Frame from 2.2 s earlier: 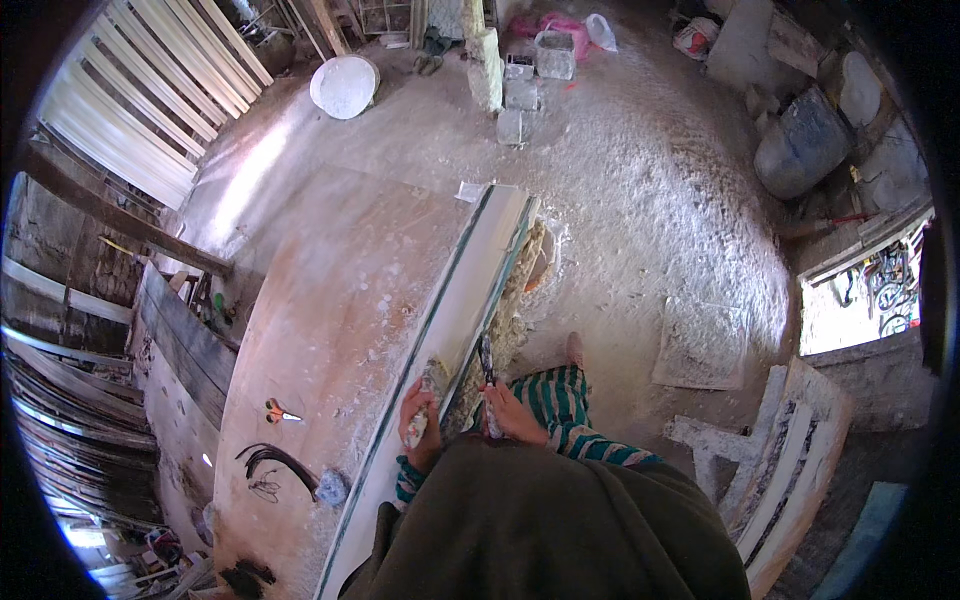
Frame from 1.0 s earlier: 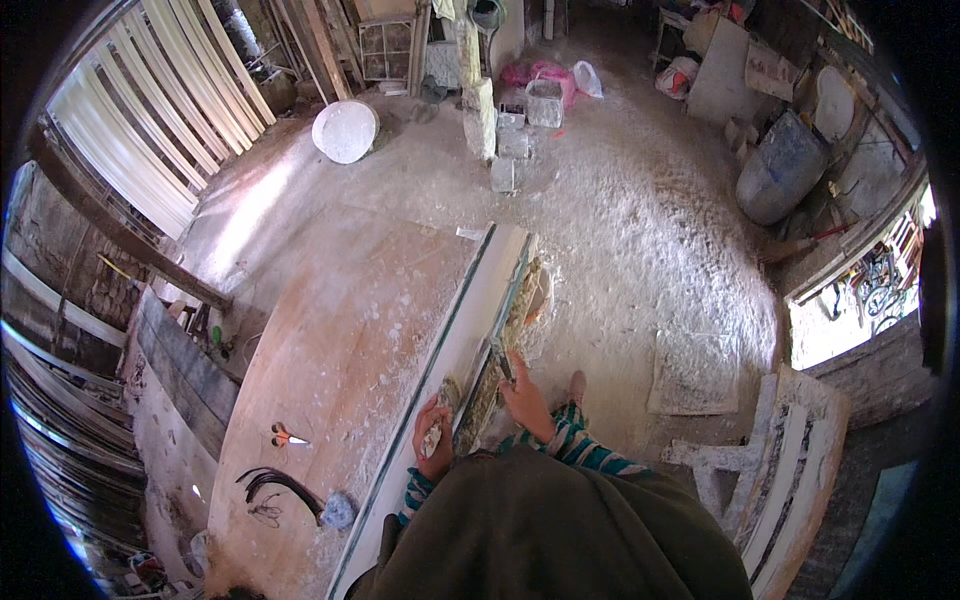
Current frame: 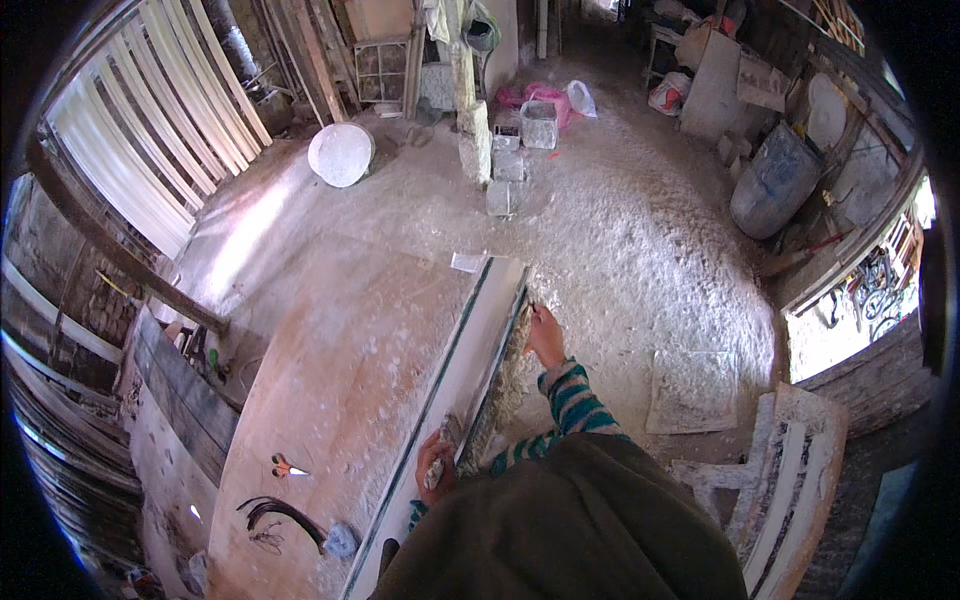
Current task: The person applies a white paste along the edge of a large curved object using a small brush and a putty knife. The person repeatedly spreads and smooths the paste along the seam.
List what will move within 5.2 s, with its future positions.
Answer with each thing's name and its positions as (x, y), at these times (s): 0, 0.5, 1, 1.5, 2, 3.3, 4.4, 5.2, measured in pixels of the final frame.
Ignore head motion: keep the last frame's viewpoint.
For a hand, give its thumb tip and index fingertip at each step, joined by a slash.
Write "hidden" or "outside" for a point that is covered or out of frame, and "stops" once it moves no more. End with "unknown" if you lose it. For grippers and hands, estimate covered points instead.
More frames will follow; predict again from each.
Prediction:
small plaster-covered brush: (444, 449) (445, 449) (451, 443) (525, 297) (482, 335) (526, 291) (445, 411) (498, 342)
dark-handled putty knife: (531, 304) (531, 304) (545, 273) (618, 328) (550, 313) (583, 300) (515, 240) (497, 254)
left hand: (449, 452)/(448, 446) (450, 451)/(448, 444) (457, 446)/(454, 440) (532, 304)/(529, 297) (488, 339)/(483, 332) (535, 291)/(531, 282) (452, 411)/(446, 405) (503, 341)/(494, 344)
right hand: (530, 316)/(532, 311) (531, 315)/(533, 306) (547, 282)/(547, 275) (619, 329)/(620, 327) (559, 321)/(560, 320) (587, 298)/(585, 302) (532, 238)/(528, 229) (499, 241)/(503, 247)

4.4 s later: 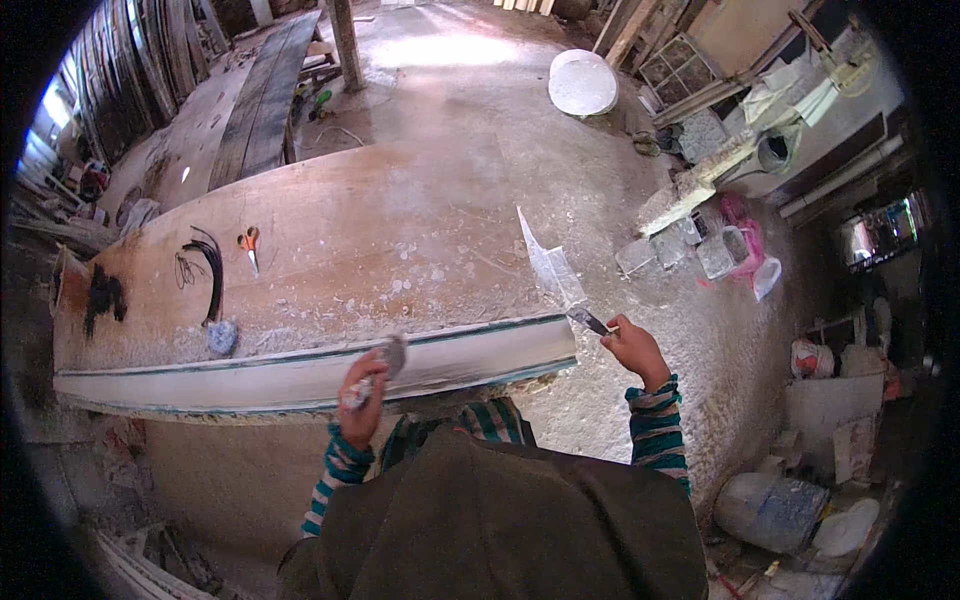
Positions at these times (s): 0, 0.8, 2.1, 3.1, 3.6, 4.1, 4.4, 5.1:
small plaster-covered brush: (377, 372) (477, 376) (493, 389) (490, 383) (481, 396) (480, 408) (556, 309) (407, 349)
dark-handled putty knife: (593, 322) (569, 310) (583, 307) (561, 312) (524, 316) (500, 308) (576, 255) (583, 281)
left hand: (381, 378)/(383, 369) (481, 380)/(473, 372) (498, 391)/(488, 386) (493, 385)/(485, 379) (487, 398)/(480, 393) (488, 405)/(479, 399) (566, 312)/(563, 303) (419, 346)/(416, 338)
right hand: (603, 339)/(611, 328) (584, 304)/(580, 311) (606, 308)/(591, 299) (583, 312)/(570, 309) (552, 313)/(540, 311) (522, 301)/(510, 298) (594, 266)/(583, 260) (598, 298)/(590, 284)

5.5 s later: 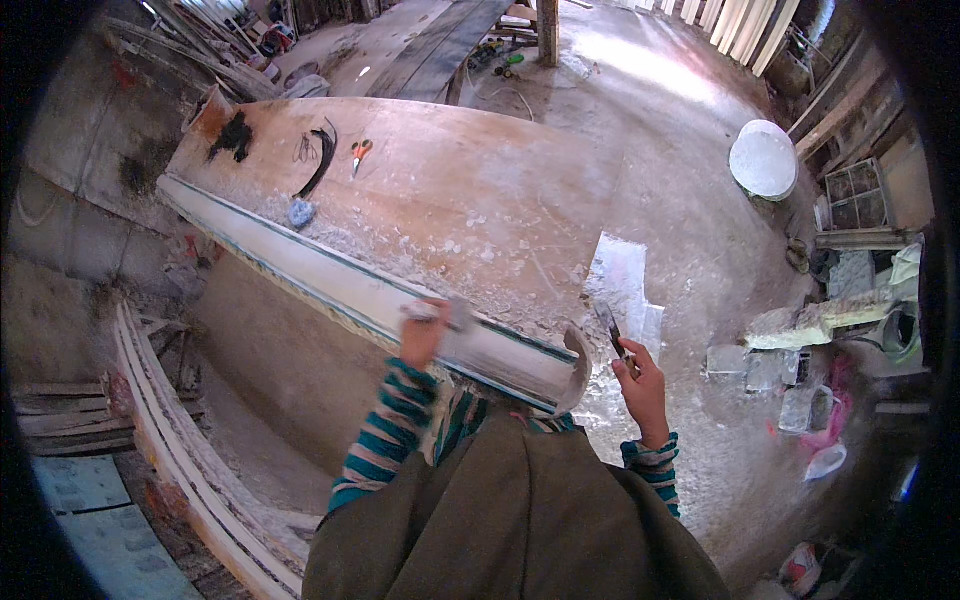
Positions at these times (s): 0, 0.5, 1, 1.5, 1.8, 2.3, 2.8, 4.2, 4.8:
small plaster-covered brush: (439, 313) (368, 300) (356, 311) (362, 320) (376, 316) (422, 298) (475, 317) (308, 303) (310, 302)
dark-handled putty knife: (614, 333) (542, 342) (474, 308) (478, 315) (442, 275) (561, 331) (578, 326) (490, 303) (445, 294)
left hand: (443, 311)/(443, 305) (366, 298)/(367, 292) (359, 310)/(361, 306) (369, 321)/(366, 314) (388, 318)/(387, 311) (427, 302)/(430, 296) (479, 320)/(478, 313) (312, 308)/(309, 298) (312, 306)/(309, 299)
right hand: (614, 365)/(622, 341) (561, 363)/(556, 347) (499, 320)/(493, 310) (498, 327)/(495, 319) (464, 284)/(461, 276) (565, 341)/(565, 331) (578, 345)/(582, 329) (502, 309)/(505, 308) (460, 294)/(461, 296)

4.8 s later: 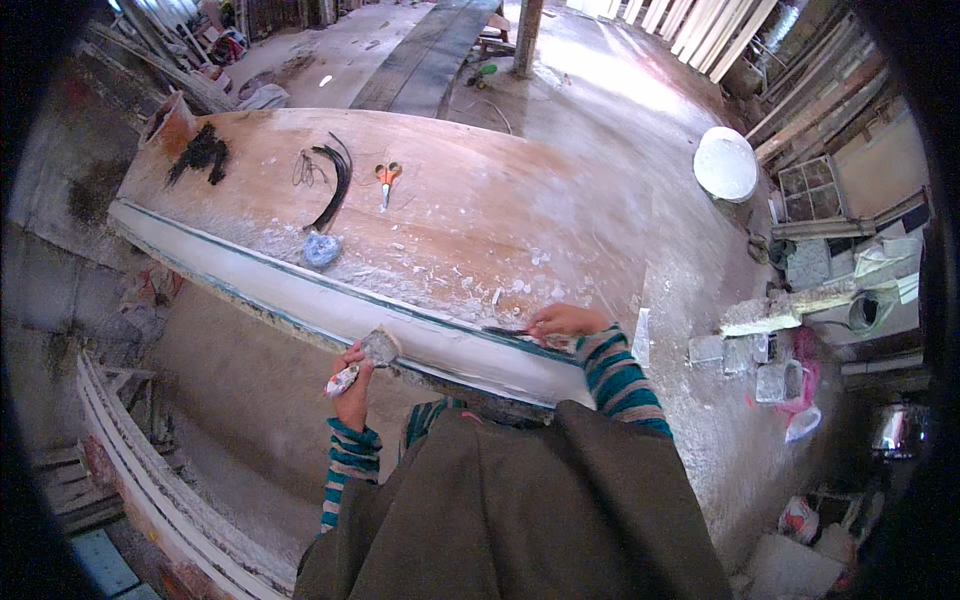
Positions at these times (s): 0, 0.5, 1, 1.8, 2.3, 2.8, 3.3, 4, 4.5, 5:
small plaster-covered brush: (365, 360) (506, 358) (499, 348) (399, 403) (540, 362) (339, 306) (338, 334) (340, 334) (383, 330) (463, 320)
dark-handled putty knife: (513, 333) (623, 335) (650, 371) (499, 331) (581, 316) (588, 344) (503, 337) (500, 333) (542, 326) (612, 357)
left hand: (369, 365)/(361, 356) (510, 369)/(508, 357) (502, 349)/(500, 342) (407, 400)/(396, 395) (543, 368)/(540, 358) (355, 308)/(347, 299) (343, 336)/(338, 330) (344, 336)/(338, 329) (392, 336)/(390, 326) (468, 317)/(466, 313)
right hand: (533, 333)/(527, 333) (635, 351)/(630, 338) (654, 383)/(651, 371) (512, 340)/(516, 341) (598, 333)/(593, 337) (601, 365)/(600, 364) (527, 348)/(516, 336) (519, 344)/(508, 331) (537, 332)/(542, 323) (619, 371)/(623, 371)

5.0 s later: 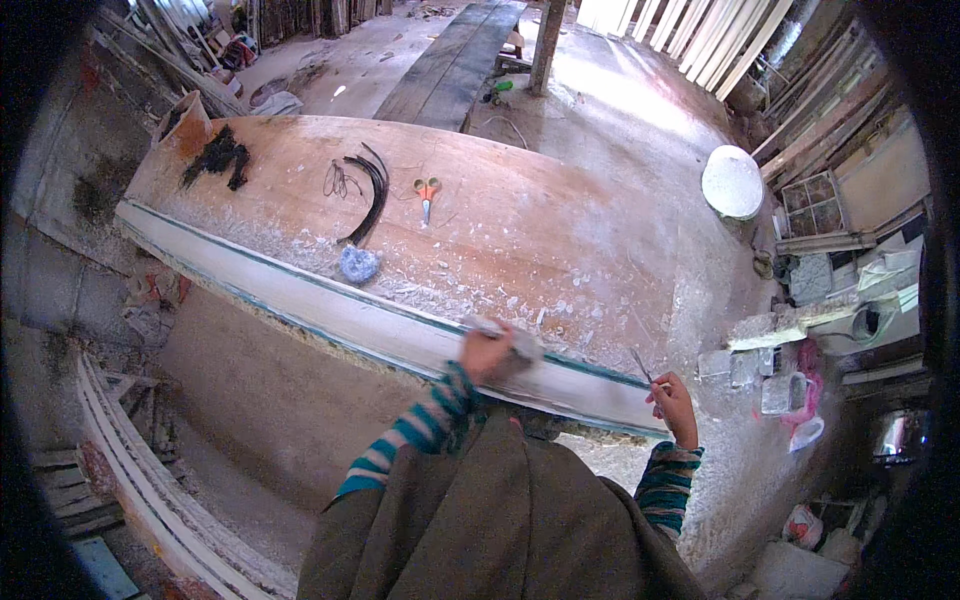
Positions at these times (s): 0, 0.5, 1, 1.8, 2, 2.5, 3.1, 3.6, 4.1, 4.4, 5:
small plaster-covered brush: (506, 339) (327, 324) (381, 362) (333, 294) (293, 305) (350, 355) (426, 322) (298, 339) (320, 343) (423, 323) (264, 287)
dark-handled putty knife: (645, 372) (571, 354) (456, 314) (560, 367) (523, 345) (409, 310) (570, 353) (521, 342) (395, 297) (457, 292) (440, 321)
left hand: (510, 336)/(508, 332) (328, 325)/(323, 318) (387, 363)/(383, 354) (345, 297)/(345, 291) (301, 308)/(297, 300) (356, 358)/(350, 346) (425, 320)/(427, 313) (301, 339)/(296, 333) (327, 347)/(323, 339) (421, 327)/(421, 320) (270, 290)/(266, 283)
right hand: (652, 384)/(654, 385) (577, 350)/(585, 355) (473, 312)/(484, 317) (566, 383)/(570, 378) (539, 363)/(541, 353) (428, 314)/(435, 311) (566, 343)/(562, 343) (533, 340)/(531, 341) (414, 294)/(417, 300) (452, 281)/(452, 285) (455, 335)/(461, 329)

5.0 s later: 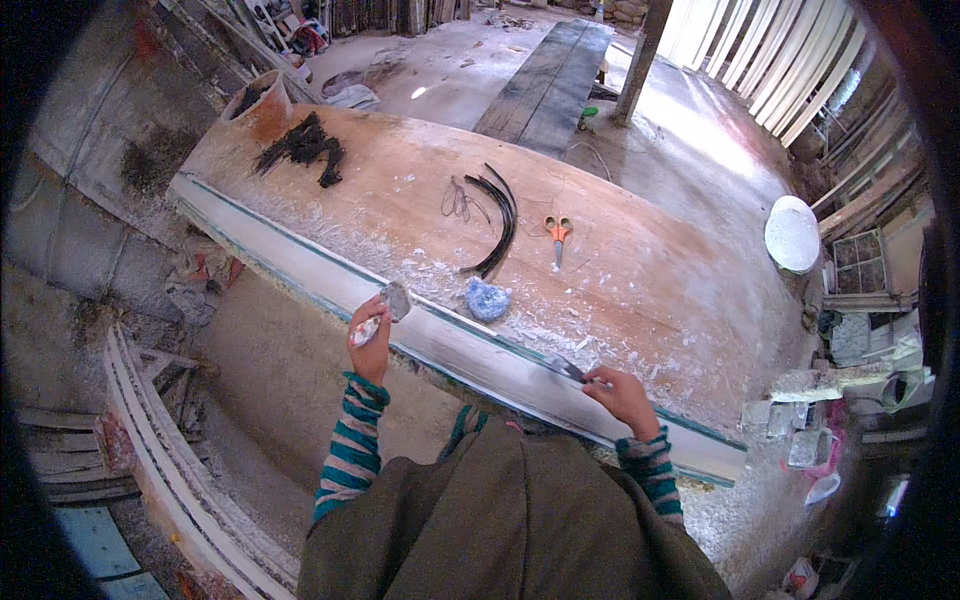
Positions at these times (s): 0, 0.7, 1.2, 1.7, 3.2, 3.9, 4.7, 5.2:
small plaster-covered brush: (382, 312) (458, 362) (416, 303) (333, 334) (347, 341) (329, 250) (297, 286) (306, 289)
dark-handled putty knife: (571, 371) (483, 306) (604, 404) (480, 326) (456, 311) (487, 336) (455, 313) (437, 307)
left hand: (390, 317)/(386, 309) (463, 364)/(462, 355) (422, 303)/(422, 298) (336, 337)/(330, 331) (347, 343)/(343, 338) (331, 253)/(331, 248) (299, 289)/(297, 283) (307, 293)/(305, 286)
right hand: (587, 386)/(590, 380) (487, 309)/(489, 308) (598, 388)/(597, 387) (494, 341)/(497, 332) (477, 315)/(480, 320) (492, 352)/(499, 349) (467, 328)/(474, 321) (446, 317)/(452, 311)

